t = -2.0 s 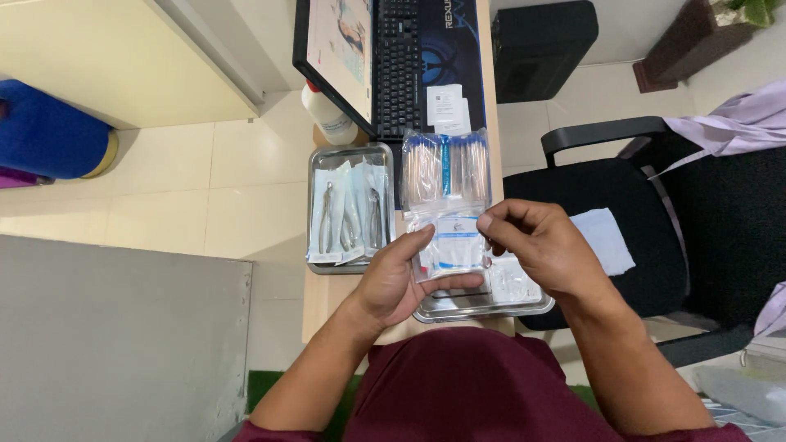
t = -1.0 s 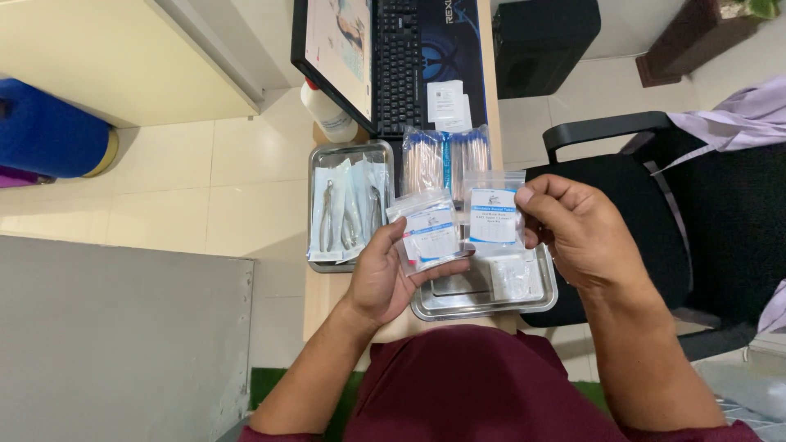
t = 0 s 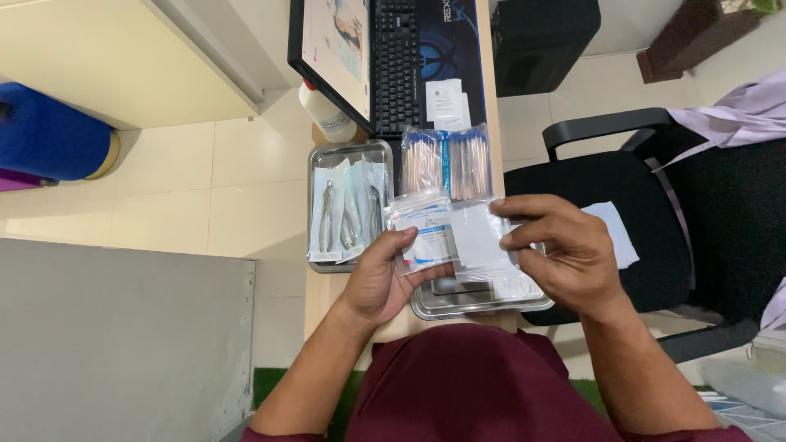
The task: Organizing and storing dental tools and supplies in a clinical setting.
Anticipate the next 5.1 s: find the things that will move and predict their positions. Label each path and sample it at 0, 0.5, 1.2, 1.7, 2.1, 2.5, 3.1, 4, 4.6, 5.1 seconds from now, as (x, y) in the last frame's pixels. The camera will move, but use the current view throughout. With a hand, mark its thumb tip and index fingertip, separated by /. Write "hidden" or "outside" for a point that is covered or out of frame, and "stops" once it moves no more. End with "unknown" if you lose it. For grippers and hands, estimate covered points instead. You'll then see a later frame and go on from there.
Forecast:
small zip bag with light blue label: (479, 235) (471, 238) (480, 213) hidden hidden hidden hidden hidden hidden hidden
small zip bag with light blue label: (429, 236) (426, 233) (417, 228) (444, 233) (466, 230) (475, 218) (491, 223) (502, 205) hidden hidden
small zip bag with dark blue label: hidden hidden hidden (411, 228) (424, 230) (428, 229) (425, 232) (421, 232) (428, 225) (459, 226)
small zip bag with red label: hidden hidden hidden (401, 230) (407, 230) (411, 231) (408, 232) (404, 232) (407, 226) (417, 233)
left hand: (410, 228)/(441, 213) (409, 229)/(439, 215) (388, 218)/(431, 207) (429, 236)/(438, 211) (431, 233)/(447, 218) (431, 245)/(448, 221) (425, 245)/(441, 219) (416, 242)/(434, 215) (421, 234)/(433, 212) (423, 224)/(439, 213)
right hand: (517, 251)/(510, 246) (501, 265)/(498, 255) (495, 218)/(497, 211) (480, 212)/(472, 220) (486, 220)/(480, 226) (502, 207)/(490, 210) (514, 227)/(515, 213) (528, 205)/(527, 198) (478, 221)/(476, 226) (475, 221)/(475, 231)

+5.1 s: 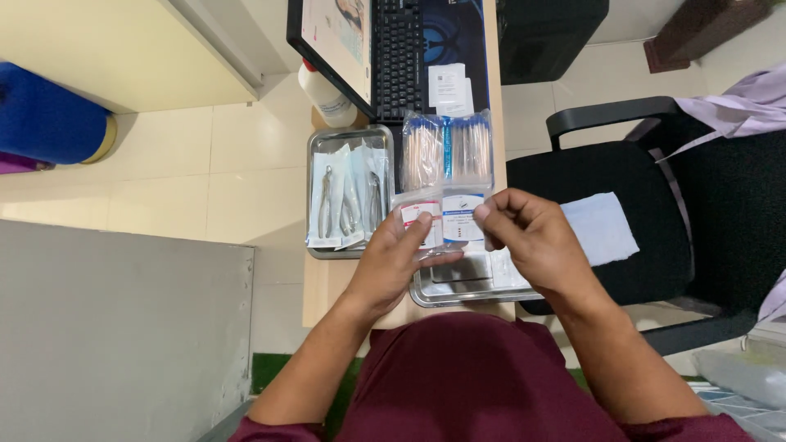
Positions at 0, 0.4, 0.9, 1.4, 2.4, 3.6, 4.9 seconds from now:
small zip bag with dark blue label: (462, 216) (499, 200) (488, 208) (491, 209) (477, 212) hidden hidden
small zip bag with red label: (419, 222) (419, 224) (420, 224) (414, 221) (416, 226) (423, 224) (461, 216)
left hand: (425, 213)/(441, 202) (384, 200)/(436, 201) (386, 201)/(438, 202) (383, 199)/(431, 199) (420, 215)/(437, 206) (386, 200)/(438, 205) (439, 229)/(447, 213)
right hand: (479, 211)/(478, 221) (521, 193)/(519, 206) (506, 201)/(507, 213) (511, 201)/(511, 214) (512, 203)/(500, 215) (467, 222)/(462, 228) (491, 227)/(488, 239)

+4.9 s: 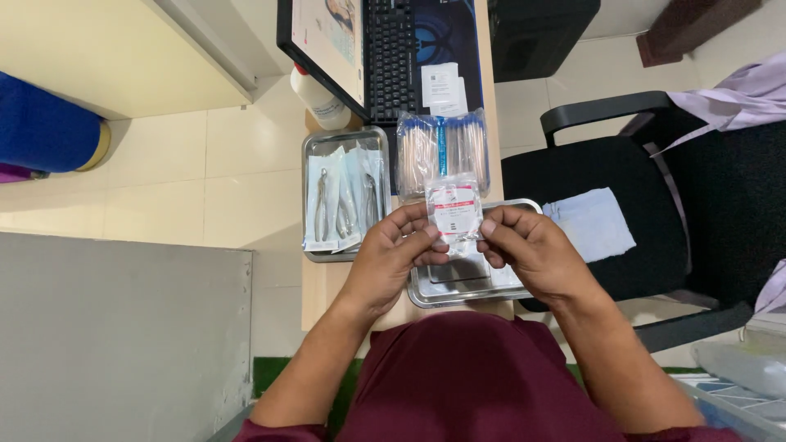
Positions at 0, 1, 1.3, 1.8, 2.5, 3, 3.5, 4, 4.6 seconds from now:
small zip bag with red label: (454, 214) (448, 231) (446, 232) (443, 232) (437, 237) (438, 247) (452, 238) (426, 248) hidden
white printed sachet: (506, 275) (506, 275) (506, 275) (506, 275) (506, 275) (506, 275) (506, 275) (506, 275) (497, 249)
left hand: (432, 228)/(440, 211) (419, 239)/(412, 229) (436, 241)/(428, 226) (440, 232)/(439, 224) (411, 193)/(461, 207) (434, 216)/(458, 217) (465, 233)/(467, 220) (422, 249)/(415, 239) (454, 248)/(437, 229)
right hand: (485, 224)/(481, 237) (460, 240)/(479, 237) (447, 248)/(461, 235) (451, 235)/(445, 238) (440, 278)/(438, 200) (433, 285)/(435, 198) (462, 227)/(456, 213) (512, 270)/(496, 237) (496, 253)/(498, 247)

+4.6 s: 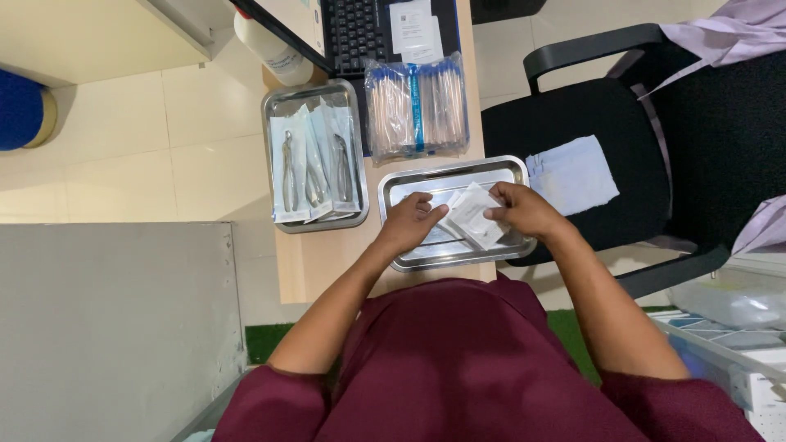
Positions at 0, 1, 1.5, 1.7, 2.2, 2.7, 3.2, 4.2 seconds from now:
clear bag marked polyester strips: (464, 219) (431, 182) (434, 198) (424, 197) (428, 186) (460, 170) (462, 177) (412, 168)
white printed sachet: (480, 214) (510, 181) (479, 225) (479, 221) (477, 218) (459, 203) (465, 193) (428, 172)
left hand: (442, 212)/(423, 192) (414, 180)/(418, 162) (443, 187)/(448, 154) (436, 176)/(441, 154) (440, 155)/(440, 150) (441, 147)/(424, 113) (432, 163)/(442, 167) (386, 163)/(398, 155)
right hand: (486, 214)/(487, 207) (523, 166)/(523, 157) (488, 181)/(486, 171) (492, 176)/(487, 168) (489, 176)/(486, 168) (485, 172)/(489, 149) (501, 165)/(490, 162) (554, 139)/(521, 142)

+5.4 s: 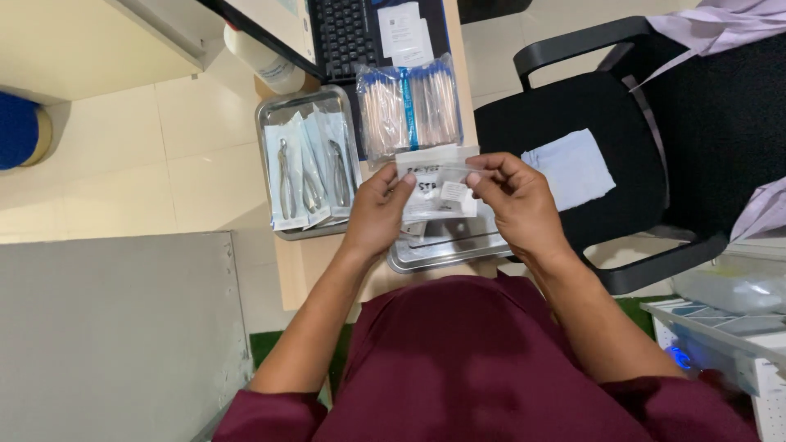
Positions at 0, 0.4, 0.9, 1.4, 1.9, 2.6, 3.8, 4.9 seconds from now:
clear bag marked polyester strips: (436, 182) (455, 194) (461, 190) (471, 183) (474, 181) (475, 181) (500, 178) (497, 213)
white printed sachet: (438, 196) (454, 206) (457, 205) (458, 194) (449, 191) (452, 189) (440, 188) (462, 212)
left hand: (412, 177)/(419, 170) (448, 198)/(451, 179) (443, 193)/(449, 177) (433, 186)/(442, 170) (437, 185)/(437, 170) (447, 192)/(440, 164) (433, 193)/(431, 170) (450, 210)/(447, 176)
right hand: (468, 178)/(466, 167) (466, 186)/(472, 185) (472, 188)/(477, 173) (480, 182)/(486, 171) (481, 181)/(487, 166) (480, 180)/(492, 166) (514, 168)/(513, 156) (473, 197)/(487, 144)

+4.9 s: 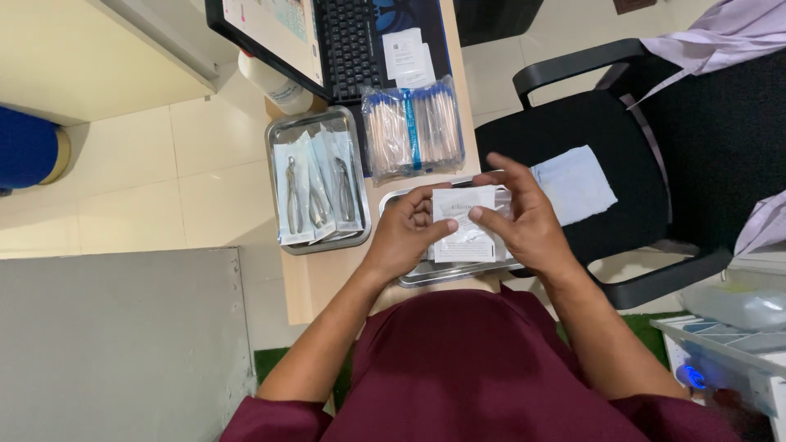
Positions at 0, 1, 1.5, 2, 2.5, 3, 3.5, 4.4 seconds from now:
small zip bag with red label: hidden hidden (422, 234) (420, 237) (451, 226) (464, 216) (463, 222) (462, 222)
white printed sachet: (464, 225) (463, 232) (478, 221) (492, 219) (490, 222) (492, 230) (473, 250) (468, 250)
left hand: (453, 223)/(449, 190) (450, 220)/(452, 195) (414, 208)/(412, 193) (412, 231)/(398, 202) (455, 229)/(453, 202) (472, 236)/(464, 208) (473, 223)/(461, 198) (464, 218)/(444, 198)
right hand: (474, 210)/(488, 160) (466, 213)/(472, 200) (494, 205)/(495, 201) (508, 204)/(509, 200) (497, 205)/(499, 203) (486, 216)/(483, 211) (491, 206)/(485, 194) (472, 207)/(473, 181)

